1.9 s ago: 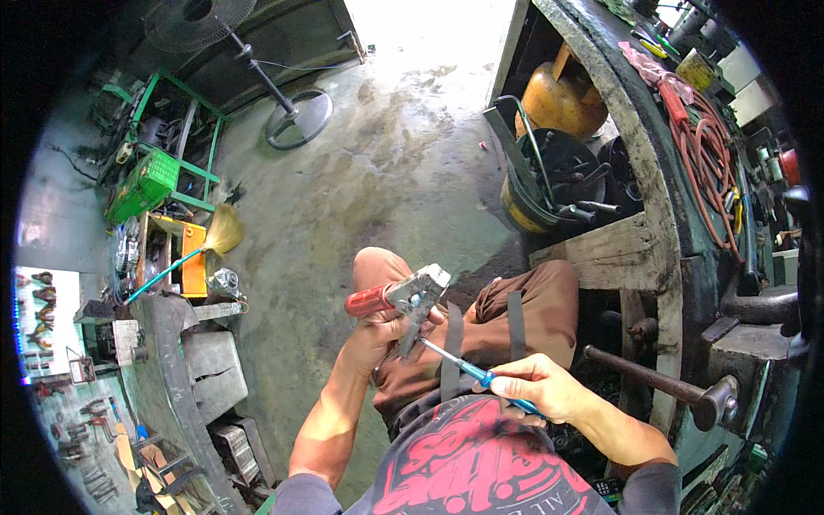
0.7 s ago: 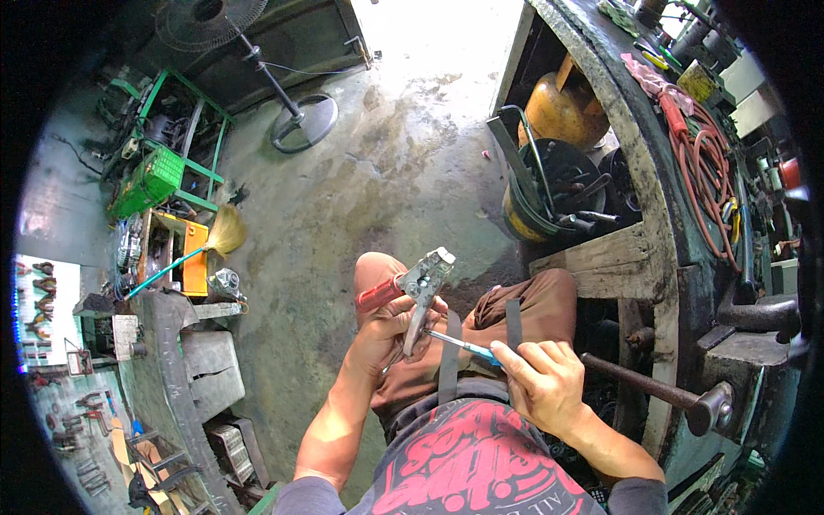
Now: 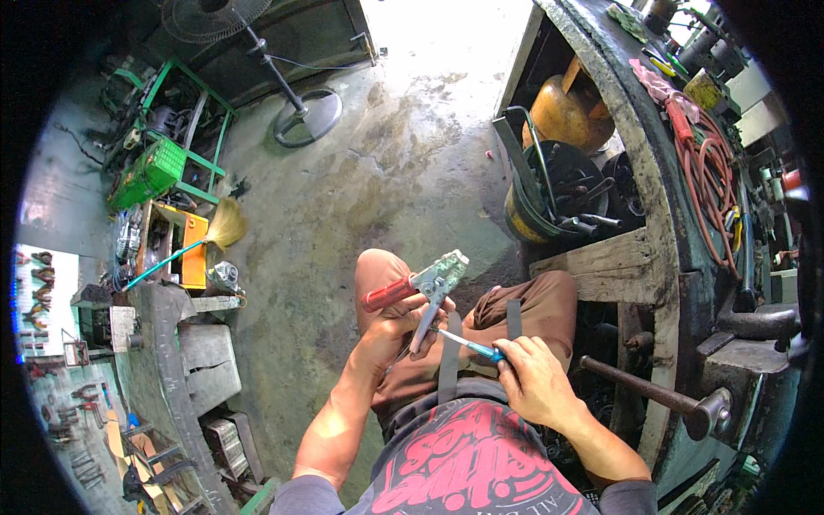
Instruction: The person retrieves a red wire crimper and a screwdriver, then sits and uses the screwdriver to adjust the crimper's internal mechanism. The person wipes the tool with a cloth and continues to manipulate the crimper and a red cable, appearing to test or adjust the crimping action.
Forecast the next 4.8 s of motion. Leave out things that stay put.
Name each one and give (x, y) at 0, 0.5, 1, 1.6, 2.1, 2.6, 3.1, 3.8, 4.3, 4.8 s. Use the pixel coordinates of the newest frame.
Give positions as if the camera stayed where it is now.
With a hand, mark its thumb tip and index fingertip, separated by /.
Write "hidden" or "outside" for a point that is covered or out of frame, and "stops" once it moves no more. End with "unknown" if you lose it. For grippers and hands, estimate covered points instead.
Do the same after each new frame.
red-handled metal crimper clamp: (422, 283) (430, 291) (455, 305) (451, 298) (446, 298) (449, 297) (457, 301) (464, 308) stops
blue-handled screwdriver: (491, 351) (488, 352) (499, 358) (499, 360) (504, 361) (516, 365) (513, 367) (514, 371) stops
left hand: (430, 309)/(447, 305) (436, 315)/(450, 316) (459, 329)/(471, 327) (456, 322)/(467, 318) (456, 323)/(467, 320) (455, 323)/(468, 317) (463, 325)/(475, 322) (468, 328)/(476, 326) (469, 328)/(477, 323) (464, 332)/(471, 323)
right hand: (500, 373)/(500, 346) (490, 368)/(488, 341) (488, 366)/(490, 348) (479, 361)/(480, 345) (484, 357)/(485, 343) (487, 358)/(484, 346) (484, 356)/(482, 345) (479, 357)/(480, 348) (483, 357)/(478, 344) (478, 364)/(478, 353)

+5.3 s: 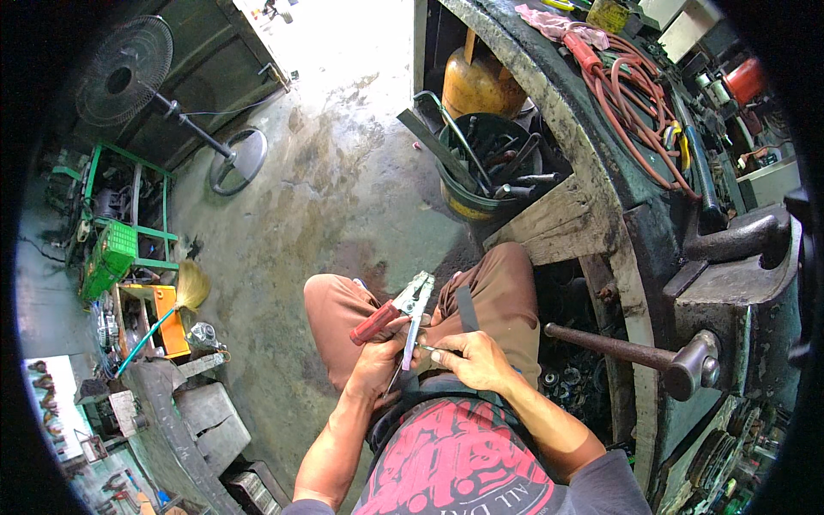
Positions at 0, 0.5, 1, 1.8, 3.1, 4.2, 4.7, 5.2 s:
red-handled metal crimper clamp: (400, 305) (405, 308) (404, 306) (370, 285) (349, 302) (368, 303) (366, 310) (378, 299)
blue-handled screwdriver: (474, 362) (471, 358) (477, 356) hidden (705, 408) stops
small dark metal clamp part: hidden hidden hidden hidden hidden hidden (410, 317) (427, 308)
left hand: (411, 329)/(423, 320) (414, 333)/(425, 322) (414, 332)/(423, 318) (384, 299)/(392, 288) (362, 307)/(376, 306) (383, 310)/(379, 302) (372, 309)/(372, 304) (381, 304)/(381, 293)
right hand: (436, 357)/(433, 350) (432, 356)/(431, 357) (435, 356)/(434, 343) (491, 407)/(497, 392) (383, 338)/(384, 322) (404, 330)/(404, 320) (413, 324)/(412, 311) (432, 312)/(426, 305)

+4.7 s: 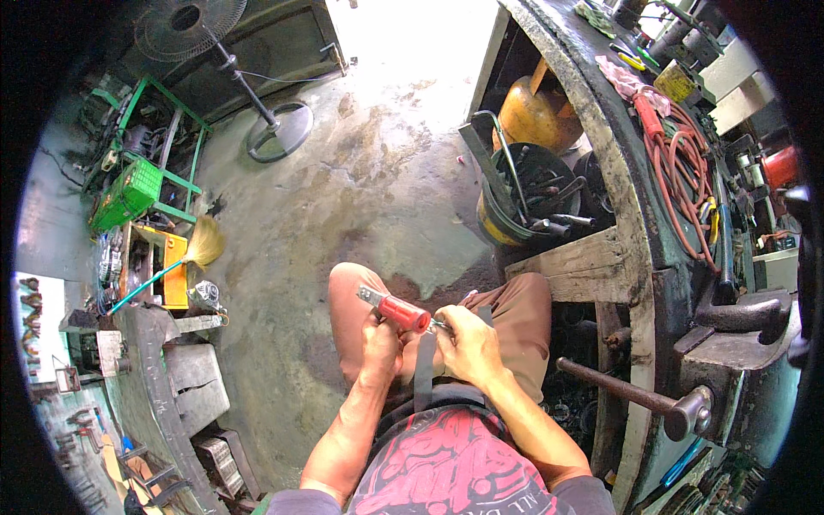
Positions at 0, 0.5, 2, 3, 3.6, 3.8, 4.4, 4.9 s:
red-handled metal crimper clamp: (394, 309) (409, 301) (429, 303) (444, 279) (447, 284) (448, 294) (480, 308) (502, 333)
small dark metal clamp part: (438, 324) (456, 320) hidden hidden hidden hidden (485, 365) (676, 432)
left hand: (398, 309)/(399, 304) (410, 306)/(411, 296) (424, 321)/(429, 303) (439, 293)/(444, 282) (444, 298)/(447, 279) (442, 309)/(447, 290) (468, 320)/(476, 304) (494, 346)/(504, 334)
right hand: (438, 332)/(441, 320) (461, 324)/(456, 316) (446, 334)/(443, 316) (457, 314)/(454, 295) (460, 317)/(458, 297) (454, 333)/(456, 316) (489, 367)/(495, 344) (668, 437)/(679, 430)

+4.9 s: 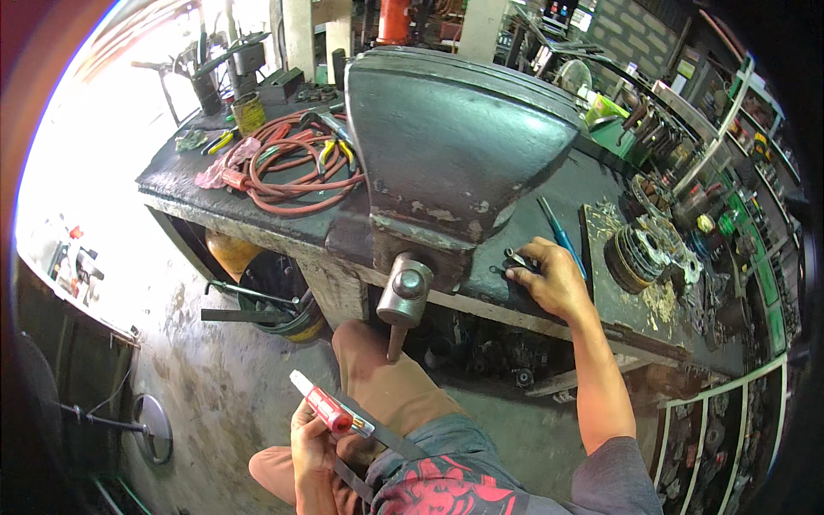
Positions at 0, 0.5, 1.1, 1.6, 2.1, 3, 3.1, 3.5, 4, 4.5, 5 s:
red-handled metal crimper clamp: (322, 403) (308, 394) (305, 396) (318, 396) (321, 401) (325, 402) (326, 402) (326, 403) (327, 404) (323, 412) (318, 412)
small copper jaw piece: hidden hidden (341, 418) (343, 426) (347, 427) (348, 432) (349, 432) (363, 427) (517, 293) (518, 277) hidden
left hand: (328, 414)/(324, 402) (312, 404)/(307, 387) (308, 408)/(306, 393) (321, 409)/(322, 395) (321, 410)/(322, 397) (325, 412)/(329, 399) (326, 413)/(330, 400) (330, 414)/(331, 399) (327, 413)/(328, 399) (325, 423)/(322, 407) (326, 422)/(318, 407)
right hand: (519, 273)/(522, 255) (518, 309)/(513, 297) (355, 417)/(332, 404) (358, 428)/(328, 411) (360, 431)/(335, 415) (361, 437)/(330, 415) (362, 437)/(333, 417) (381, 431)/(351, 411) (524, 311)/(524, 283) (527, 287)/(511, 255) (535, 272)/(526, 239)

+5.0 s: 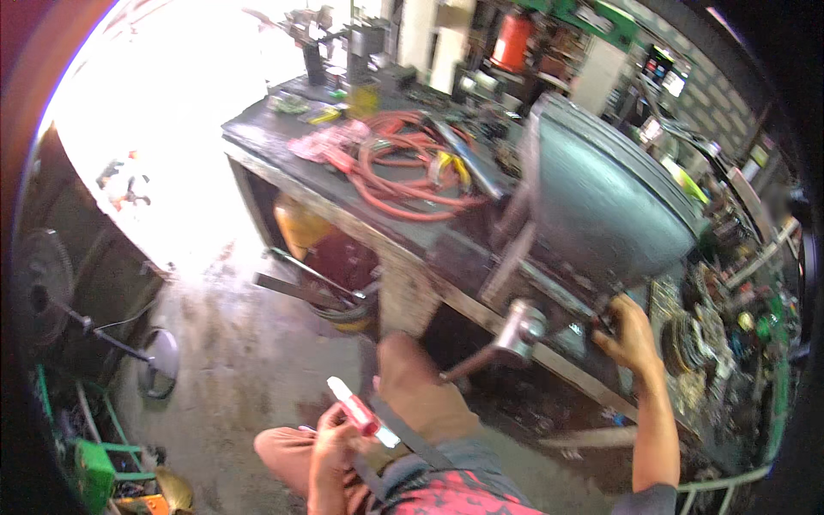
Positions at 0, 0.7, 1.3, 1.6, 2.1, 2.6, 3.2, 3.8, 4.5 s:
red-handled metal crimper clamp: (355, 409) (282, 400) (167, 345) (172, 234) (203, 182) (218, 142) (226, 164) (218, 165) (219, 161)
coiled red jumper cable: (406, 165) (406, 165) (406, 165) (406, 165) (416, 188) (412, 165) (408, 157) (414, 164) (422, 183)
left hand: (361, 421)/(357, 405) (282, 402)/(280, 392) (169, 345)/(173, 342) (170, 230)/(177, 236) (199, 175)/(206, 186) (215, 138)/(223, 144) (218, 162)/(226, 172) (210, 166)/(217, 173) (210, 163)/(218, 169)
right hand: (601, 334)/(602, 302) (307, 354)/(294, 328) (297, 306)/(308, 285) (331, 186)/(338, 190) (332, 150)/(355, 160) (397, 106)/(397, 112) (397, 111)/(390, 126) (337, 163)/(351, 166) (351, 174)/(356, 178)

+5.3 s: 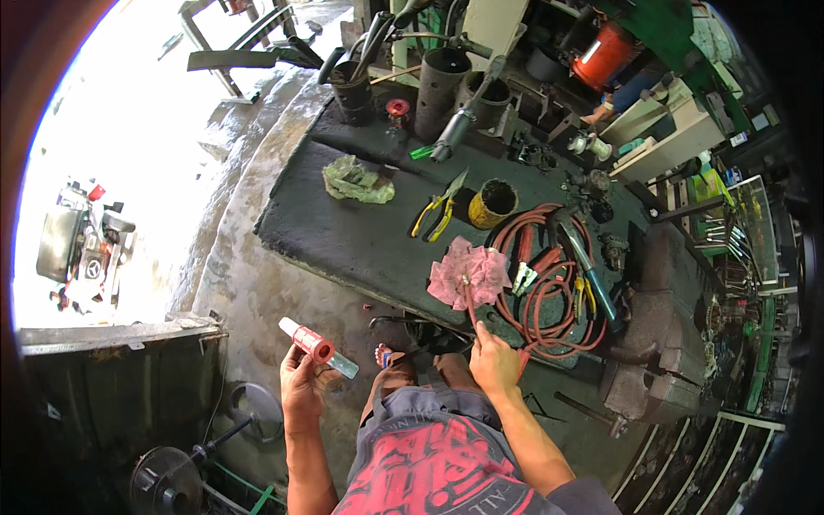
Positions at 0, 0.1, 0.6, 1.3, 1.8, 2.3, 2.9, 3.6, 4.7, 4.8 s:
red-handled metal crimper clamp: (310, 342) (312, 340) (323, 333) (412, 309) (415, 311) (429, 317) (452, 318) (445, 299) (422, 347) (410, 357)
coiled red jumper cable: (543, 286) (546, 286) (546, 285) (549, 287) (548, 288) (554, 285) (553, 288) (550, 267) (548, 287) (552, 291)
pink and green cloth rag: (467, 274) (467, 274) (467, 274) (467, 274) (469, 276) (478, 265) (475, 262) (485, 289) (456, 306) (454, 319)
left hand: (309, 349)/(312, 337) (311, 346)/(313, 333) (326, 336)/(328, 326) (432, 309)/(422, 304) (435, 310)/(425, 304) (445, 317)/(436, 313) (464, 328)/(458, 318) (453, 312)/(449, 289) (431, 347)/(429, 340) (418, 359)/(419, 353)
right hand: (481, 339)/(484, 319) (480, 341)/(482, 321) (488, 334)/(487, 327) (451, 336)/(446, 324) (486, 300)/(502, 286) (496, 265)/(499, 267) (483, 253)/(475, 261) (482, 277)/(479, 272) (457, 294)/(446, 296) (454, 308)/(445, 302)

